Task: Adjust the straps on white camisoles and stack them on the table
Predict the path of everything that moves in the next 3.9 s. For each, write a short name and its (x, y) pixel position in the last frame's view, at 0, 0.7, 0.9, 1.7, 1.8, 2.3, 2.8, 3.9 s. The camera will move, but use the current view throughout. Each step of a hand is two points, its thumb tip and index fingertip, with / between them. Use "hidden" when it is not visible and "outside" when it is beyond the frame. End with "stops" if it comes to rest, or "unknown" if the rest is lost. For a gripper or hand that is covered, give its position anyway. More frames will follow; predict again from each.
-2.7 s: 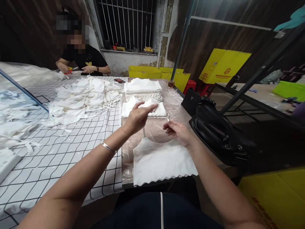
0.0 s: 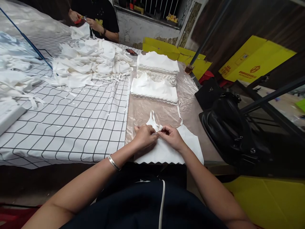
white camisole with scalloped hem: (168, 148) (167, 148) (164, 146) (158, 149) (158, 148) (163, 146) (167, 146) (165, 149)
left hand: (158, 135)/(155, 140) (159, 161)/(159, 142) (154, 174)/(157, 151) (179, 125)/(174, 124) (182, 123)/(179, 123) (207, 94)/(187, 103) (192, 130)/(187, 129) (189, 142)/(198, 135)
right hand: (158, 132)/(160, 134) (160, 117)/(162, 115) (154, 104)/(155, 101) (169, 144)/(169, 137) (169, 144)/(169, 136) (181, 134)/(182, 129) (202, 118)/(199, 117) (201, 140)/(194, 143)

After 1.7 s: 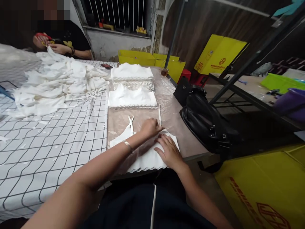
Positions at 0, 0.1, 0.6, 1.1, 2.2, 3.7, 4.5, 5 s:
white camisole with scalloped hem: (145, 156) (145, 155) (145, 152) (151, 151) (149, 155) (148, 154) (147, 155) (142, 150)
left hand: (161, 127)/(157, 127) (164, 124)/(161, 124) (175, 93)/(161, 105) (172, 129)/(168, 129) (172, 141)/(179, 132) (160, 142)/(158, 143) (160, 141)/(156, 144) (168, 179)/(170, 158)
right hand: (154, 148)/(154, 141) (154, 148)/(154, 140) (163, 136)/(164, 130) (175, 117)/(174, 116) (177, 138)/(174, 142) (162, 132)/(165, 133) (162, 138)/(164, 140) (163, 119)/(166, 116)

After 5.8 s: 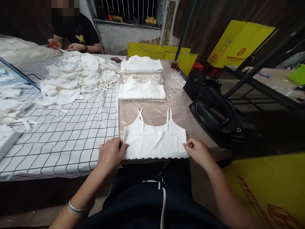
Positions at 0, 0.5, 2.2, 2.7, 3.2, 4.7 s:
white camisole with scalloped hem: (155, 141) (148, 92) (143, 91) stops
white camisole with scalloped hem: hidden hidden hidden (85, 79) (70, 43) (151, 122)
left hand: (126, 145)/(120, 150) (112, 83)/(108, 75) (89, 81)/(88, 80) (89, 74)/(87, 76) outside (142, 106)/(141, 106)
right hand: (183, 144)/(190, 149) (180, 79)/(188, 80) (165, 90)/(172, 83) unknown

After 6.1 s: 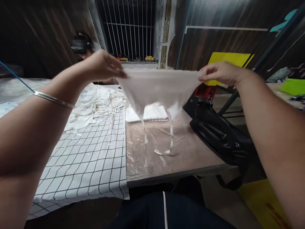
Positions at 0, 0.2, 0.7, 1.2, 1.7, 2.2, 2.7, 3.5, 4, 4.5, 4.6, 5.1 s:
white camisole with scalloped hem: (160, 88) (165, 86) (169, 153) (170, 154) (164, 156) (160, 161) (165, 159) (162, 160) (165, 159) (161, 159) stops
left hand: (123, 71)/(120, 74) (130, 92)/(127, 96) (135, 144)/(136, 142) (94, 122)/(92, 127) (138, 160)/(136, 168) (141, 138)/(135, 142) (138, 119)/(139, 118) (143, 138)/(140, 136) (137, 112)/(136, 111) (144, 104)/(146, 101) (150, 113)/(154, 109) (150, 126)/(151, 121)
right hand: (201, 75)/(199, 80) (204, 86)/(205, 85) (205, 160)/(200, 153) (206, 159)/(207, 156) (192, 155)/(195, 154) (160, 165)/(158, 154) (157, 169)/(154, 157) (158, 169)/(154, 158) (157, 170)/(153, 158) (161, 151)/(157, 147) (163, 135)/(159, 135) (157, 126)/(158, 128)

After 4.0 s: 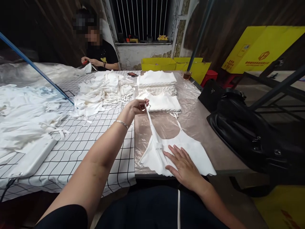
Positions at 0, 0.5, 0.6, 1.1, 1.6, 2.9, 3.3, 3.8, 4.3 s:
white camisole with scalloped hem: (175, 155) (172, 157) (174, 156) (174, 156) (167, 154) (167, 160) (166, 160) (165, 157) (167, 155)
left hand: (147, 101)/(146, 100) (156, 93)/(160, 89) (163, 104)/(170, 100) (163, 120)/(164, 113) (135, 153)/(135, 146) (153, 146)/(151, 151) (153, 146)/(151, 150) (161, 183)/(160, 159) (160, 182)/(158, 160)
right hand: (166, 165)/(163, 152) (172, 147)/(168, 143) (177, 131)/(171, 130) (173, 120)/(171, 122) (165, 93)/(171, 96) (150, 143)/(154, 144) (153, 144)/(156, 145) (147, 117)/(147, 113) (151, 111)/(155, 110)

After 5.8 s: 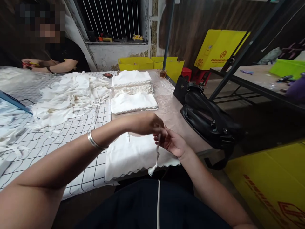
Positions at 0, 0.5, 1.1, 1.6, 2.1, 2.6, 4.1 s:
white camisole with scalloped hem: (137, 155) (144, 155) (145, 155) (146, 152) (145, 156) (145, 157) (142, 151)
left hand: (161, 133)/(162, 133) (164, 125)/(165, 128) (166, 133)/(169, 134) (152, 123)/(155, 121) (155, 145)/(152, 142) (156, 142)/(154, 143) (167, 176)/(165, 152)
right hand: (163, 127)/(156, 132) (167, 141)/(165, 147) (165, 141)/(166, 143) (162, 133)/(166, 134) (157, 135)/(160, 130) (155, 139)/(156, 135) (151, 114)/(152, 115)

